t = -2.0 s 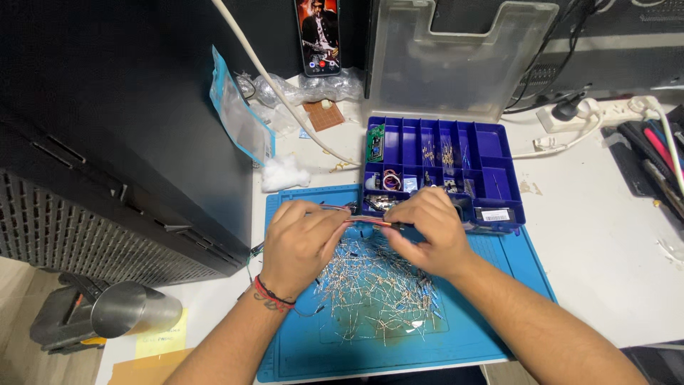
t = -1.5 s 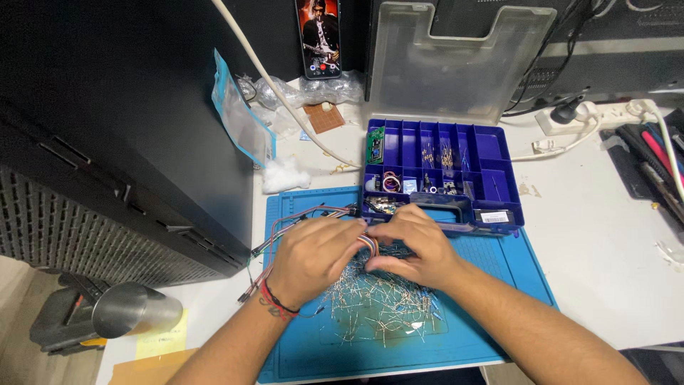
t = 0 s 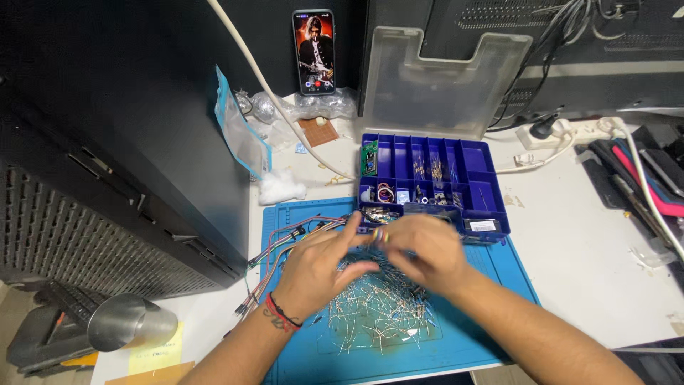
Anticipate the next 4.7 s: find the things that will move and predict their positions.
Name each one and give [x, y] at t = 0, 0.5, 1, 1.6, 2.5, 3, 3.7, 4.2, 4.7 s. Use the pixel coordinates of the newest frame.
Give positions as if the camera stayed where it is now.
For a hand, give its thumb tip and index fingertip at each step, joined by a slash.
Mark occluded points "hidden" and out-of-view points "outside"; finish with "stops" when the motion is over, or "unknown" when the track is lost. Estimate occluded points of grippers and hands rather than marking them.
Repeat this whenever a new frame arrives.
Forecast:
short multicolored ribbon cable: [378, 236] hidden hidden hidden [404, 148] stops
small resistor with thin leads: hidden hidden hidden hidden hidden hidden [384, 247] [380, 230] [376, 236]
left hand: [370, 264]/[364, 211] [353, 242]/[351, 230] [351, 241]/[345, 239] [336, 228]/[325, 241] [339, 248]/[333, 251] [351, 247]/[355, 243] [379, 264]/[383, 247] [382, 285]/[386, 279] [371, 261]/[387, 252]
right hand: [381, 244]/[384, 247] [407, 151]/[406, 147] [409, 150]/[409, 143] [395, 174]/[394, 156] [389, 229]/[380, 227] [387, 235]/[375, 225] [386, 238]/[374, 227] [386, 233]/[379, 223] [371, 255]/[371, 258]

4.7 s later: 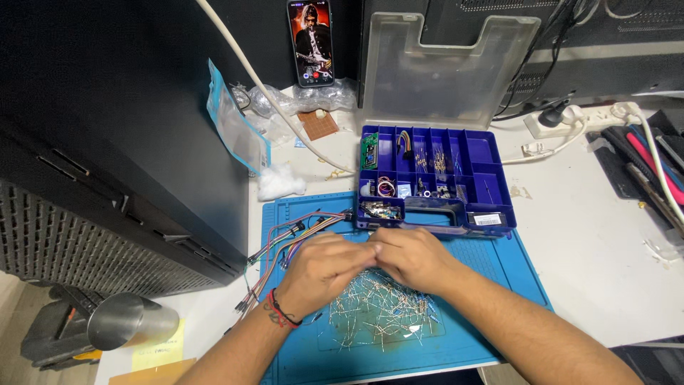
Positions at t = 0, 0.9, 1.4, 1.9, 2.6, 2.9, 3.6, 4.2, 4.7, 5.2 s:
small resistor with thin leads: [374, 233] [367, 244] [370, 248] [368, 239] [364, 240] [363, 242] [362, 230] [393, 186] hidden hidden
left hand: [368, 259]/[384, 250] [360, 248]/[370, 244] [362, 250]/[370, 245] [361, 247]/[367, 243] [357, 246]/[361, 245] [355, 245]/[358, 242] [350, 236]/[352, 236] [351, 232]/[355, 226] [339, 229]/[342, 224] [336, 194]/[347, 192]
right hand: [370, 252]/[369, 255] [373, 239]/[365, 238] [374, 244]/[370, 246] [375, 234]/[373, 231] [371, 238]/[368, 236] [367, 255]/[367, 239] [380, 231]/[370, 224] [406, 188]/[402, 188] [404, 189]/[390, 179] [422, 190]/[410, 176]

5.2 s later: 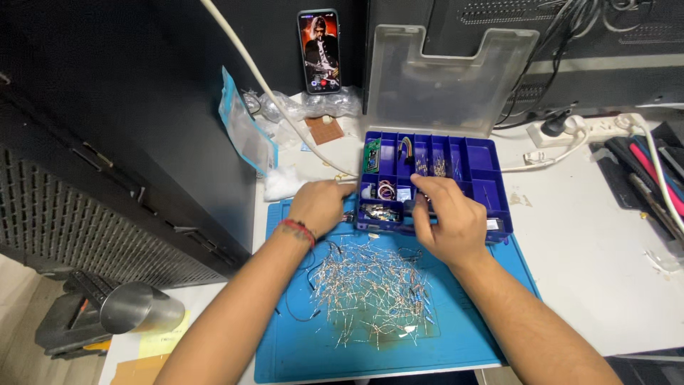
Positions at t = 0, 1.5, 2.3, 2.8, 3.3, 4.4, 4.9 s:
small resistor with paper tape ends: hidden [349, 176] [377, 230] [378, 232] stops
left hand: [339, 196]/[349, 195] [334, 192]/[338, 193] [372, 230]/[372, 224] [372, 232]/[371, 228] [367, 230]/[373, 231] [369, 237]/[372, 236] [367, 236]/[371, 235]
right hand: [421, 194]/[410, 180] [417, 197]/[412, 185] [381, 227]/[379, 225] [381, 230]/[383, 228] [380, 235]/[381, 234] [382, 240]/[383, 239] [380, 242]/[387, 244]

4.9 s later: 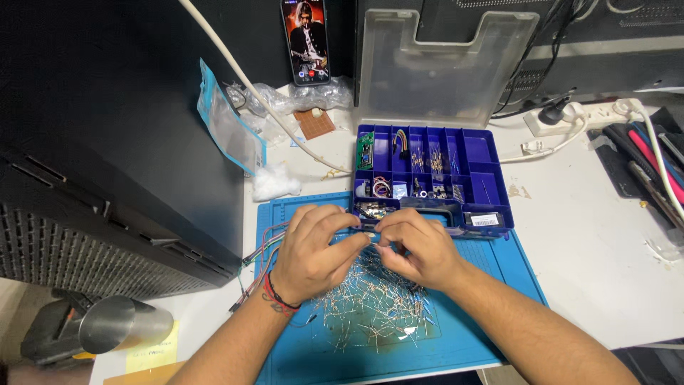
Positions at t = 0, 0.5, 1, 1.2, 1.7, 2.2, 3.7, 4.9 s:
left hand: [362, 239]/[367, 238] [358, 233]/[358, 230] [366, 239]/[364, 237] [366, 241]/[365, 238] [359, 237]/[360, 238] [369, 244]/[369, 244] [359, 229]/[362, 227] [363, 233]/[362, 221]
right hand: [377, 243]/[384, 245] [388, 240]/[391, 236] [374, 238]/[374, 237] [376, 239]/[377, 240] [388, 236]/[393, 233] [371, 240]/[373, 240] [378, 231]/[377, 234] [458, 162]/[465, 165]

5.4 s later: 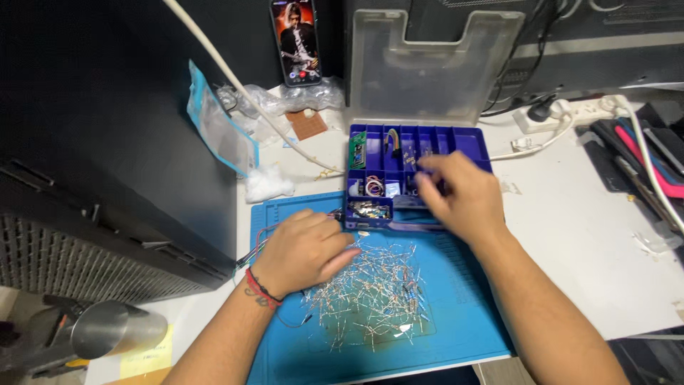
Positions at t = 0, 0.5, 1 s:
left hand: [356, 249]/[347, 242] [334, 263]/[327, 263] [342, 246]/[335, 253]
right hand: [420, 177]/[421, 165] [377, 228]/[376, 226] [365, 258]/[361, 241]

